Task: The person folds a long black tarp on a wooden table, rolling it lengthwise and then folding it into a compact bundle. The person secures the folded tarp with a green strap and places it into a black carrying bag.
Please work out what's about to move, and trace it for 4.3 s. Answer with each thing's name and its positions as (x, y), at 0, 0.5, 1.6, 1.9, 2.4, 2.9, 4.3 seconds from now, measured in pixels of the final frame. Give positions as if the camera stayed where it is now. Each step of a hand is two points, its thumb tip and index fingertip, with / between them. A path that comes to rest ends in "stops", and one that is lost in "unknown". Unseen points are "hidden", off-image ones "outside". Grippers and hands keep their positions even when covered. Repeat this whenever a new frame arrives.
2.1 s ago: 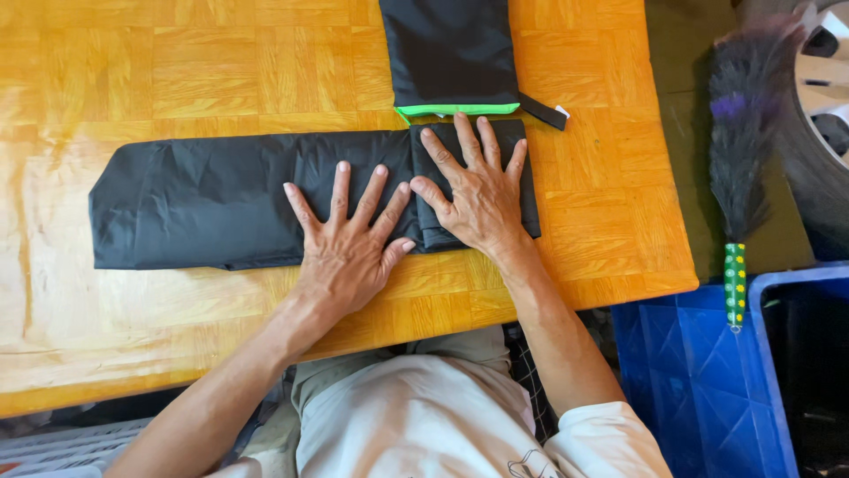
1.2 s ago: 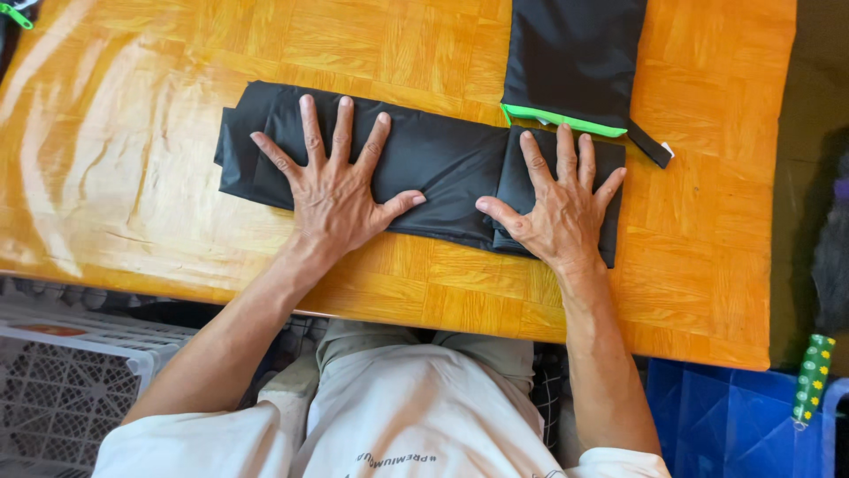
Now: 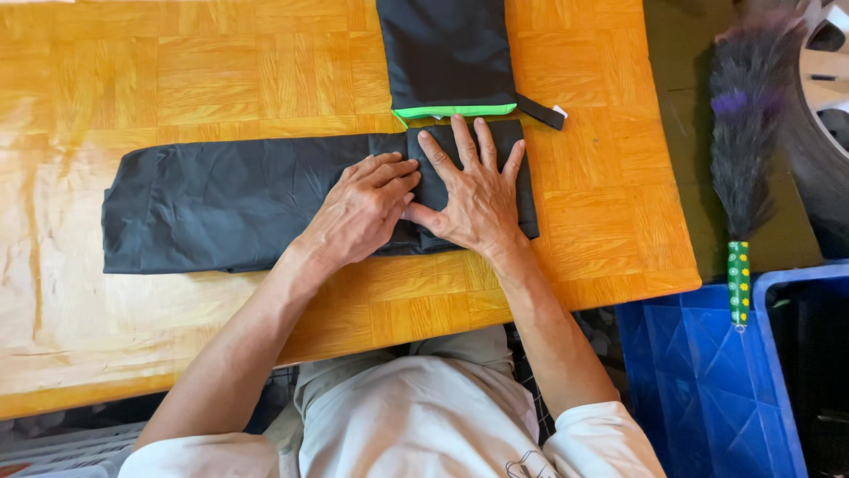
black folded tarp: (318, 199) (315, 200) (304, 199) (313, 200) (313, 200) (325, 199) (400, 192)
left hand: (414, 199)/(421, 182) (413, 206)/(413, 179) (435, 220)/(434, 161) (437, 224)/(427, 159) (379, 214)/(348, 171) (242, 265)/(227, 264) (289, 253)/(331, 183)
right hand: (408, 214)/(422, 135) (542, 159)/(541, 141) (515, 152)/(542, 108) (426, 164)/(422, 128) (410, 186)/(410, 137) stops

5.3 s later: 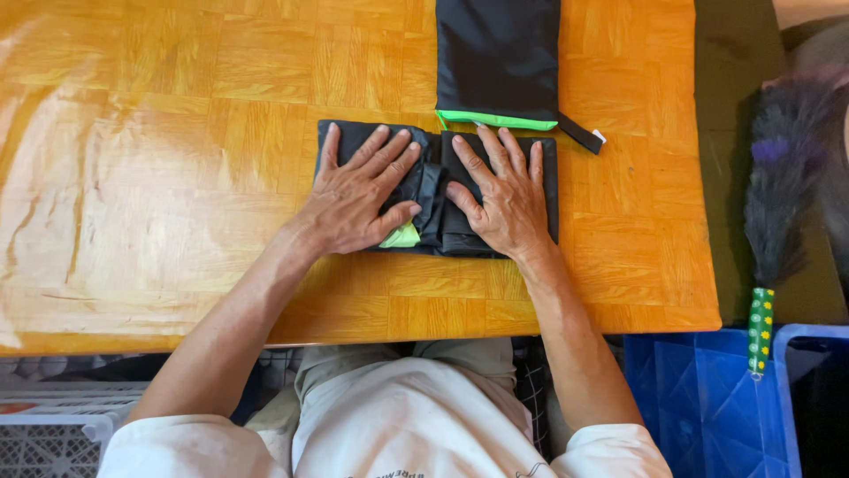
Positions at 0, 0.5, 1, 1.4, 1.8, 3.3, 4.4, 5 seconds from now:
black folded tarp: (438, 190) (437, 189) (437, 190) (435, 190) (438, 191) (443, 183) (413, 170) (385, 174)
left hand: (420, 210)/(422, 147) (415, 207)/(437, 151) (416, 215)/(453, 155) (413, 217)/(458, 164) (446, 211)/(454, 168) (443, 210)/(447, 166) (418, 190)/(417, 173) (347, 139)/(333, 120)
right hand: (449, 185)/(454, 137) (445, 184)/(455, 135) (444, 185)/(454, 136) (442, 187)/(454, 136) (453, 182)/(516, 134) (448, 208)/(503, 178) (412, 210)/(457, 162) (420, 252)/(409, 164)

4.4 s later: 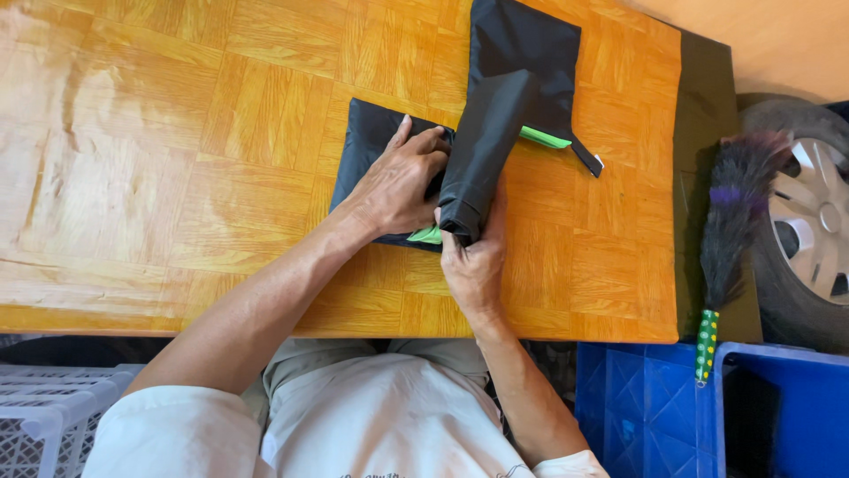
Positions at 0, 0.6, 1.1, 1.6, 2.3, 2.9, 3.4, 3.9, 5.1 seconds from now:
black folded tarp: (438, 173) (416, 174) (403, 173) (490, 188) (482, 185) (486, 183) (490, 180) (491, 190) (495, 182)
left hand: (445, 194)/(444, 176) (381, 131)/(373, 109) (419, 149)/(372, 117) (475, 215)/(478, 136) (459, 200)/(465, 156) (450, 187)/(451, 166) (447, 191)/(452, 156) (456, 200)/(460, 156) (456, 198)/(470, 123)
right hand: (442, 213)/(495, 173) (443, 256)/(456, 169) (428, 249)/(414, 172) (521, 191)/(549, 128) (462, 234)/(497, 186) (427, 182)/(450, 178) (419, 178)/(453, 168) (430, 172)/(449, 154) (536, 197)/(587, 159)

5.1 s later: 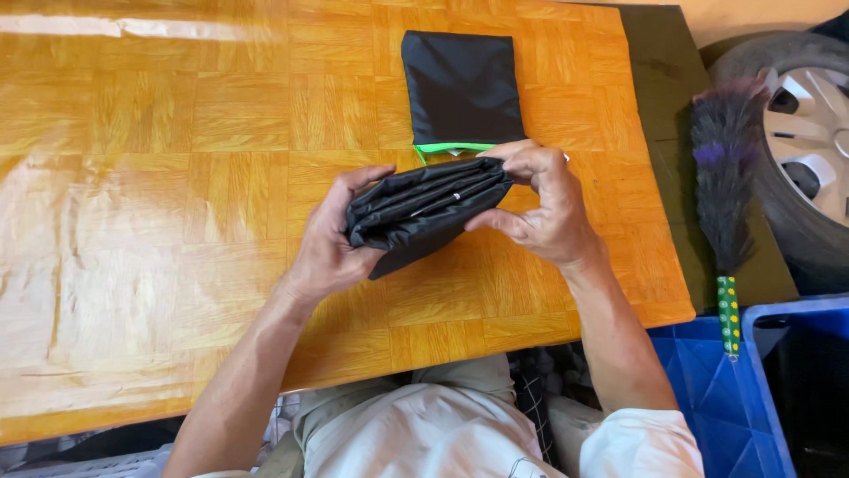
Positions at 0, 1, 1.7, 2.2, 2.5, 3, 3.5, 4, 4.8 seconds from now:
black folded tarp: (427, 212) (426, 225) (424, 220) (428, 221) (429, 223) (431, 225) (449, 259) (443, 260) (436, 252)
left hand: (401, 234)/(389, 166) (400, 186)/(380, 170) (376, 167)/(374, 174) (395, 159)/(383, 174) (395, 160)/(381, 176) (383, 160)/(392, 165) (450, 250)/(449, 167) (442, 223)/(445, 176) (488, 258)/(437, 189)
right hand: (468, 217)/(505, 171) (400, 200)/(420, 157) (362, 224)/(415, 157) (365, 226)/(415, 159) (364, 225)/(414, 159) (392, 255)/(392, 199) (475, 249)/(482, 192) (467, 207)/(474, 203) (448, 172)/(468, 193)

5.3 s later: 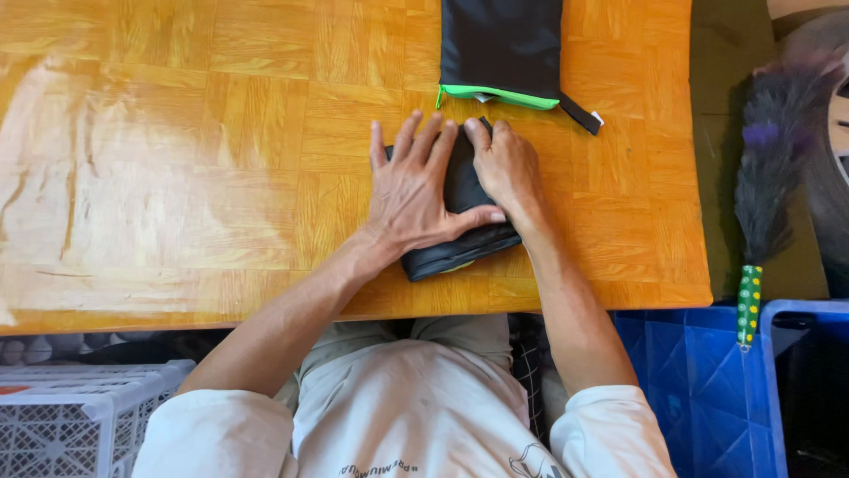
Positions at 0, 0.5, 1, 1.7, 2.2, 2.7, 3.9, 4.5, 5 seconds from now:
black folded tarp: (451, 202) (471, 177) (492, 172) (487, 181) (452, 202) (456, 205) (452, 200) (471, 196) (469, 192)
black pouch with green zipper: (501, 42) (501, 42) (501, 42) (501, 42) (501, 42) (501, 42) (501, 42) (501, 42) (492, 20)
left hand: (494, 214)/(447, 121) (463, 202)/(445, 134) (457, 214)/(429, 176) (453, 202)/(404, 138) (494, 189)/(475, 132) (503, 226)/(478, 137) (494, 218)/(460, 126) (441, 122)/(426, 126) (479, 83)/(475, 81)
right hand: (471, 119)/(490, 144) (546, 162)/(544, 135) (569, 172)/(560, 145) (566, 172)/(557, 155) (481, 122)/(494, 153) (497, 117)/(484, 137) (476, 142)/(497, 156) (498, 143)/(515, 157) (496, 140)/(501, 147)

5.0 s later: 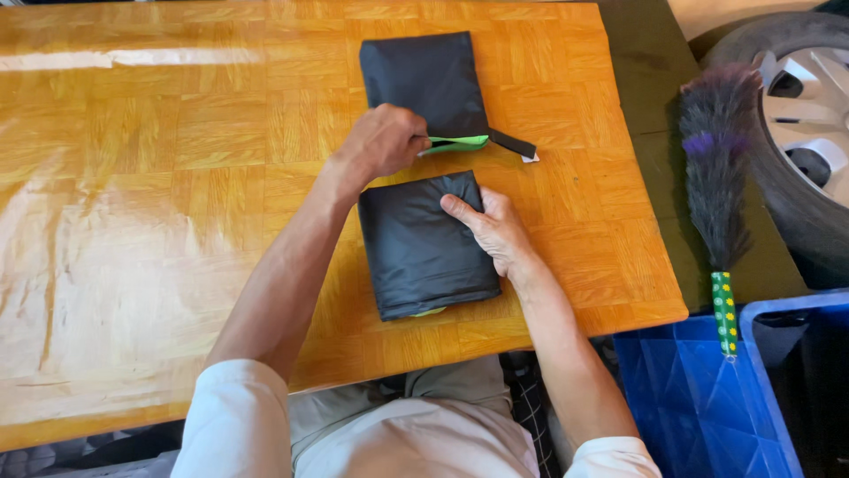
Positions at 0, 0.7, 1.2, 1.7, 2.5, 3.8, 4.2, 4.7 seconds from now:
black folded tarp: (427, 246) (439, 184) (422, 191) (411, 204) (412, 206) (402, 211) stops
black pouch with green zipper: (424, 90) (342, 108) (301, 138) (299, 137) (331, 117) stops
left hand: (422, 145)/(418, 144) (379, 134)/(381, 132) (367, 161)/(362, 130) (365, 146)/(372, 132) (386, 130)/(409, 120) (408, 132)/(419, 119) (402, 138)/(419, 129) (405, 143)/(416, 138)
right hand: (442, 195)/(451, 199) (438, 144)/(443, 120) (406, 154)/(410, 129) (394, 158)/(406, 143) (389, 166)/(414, 128) (394, 175)/(419, 145) (400, 174)/(423, 128) (405, 170)/(415, 130)

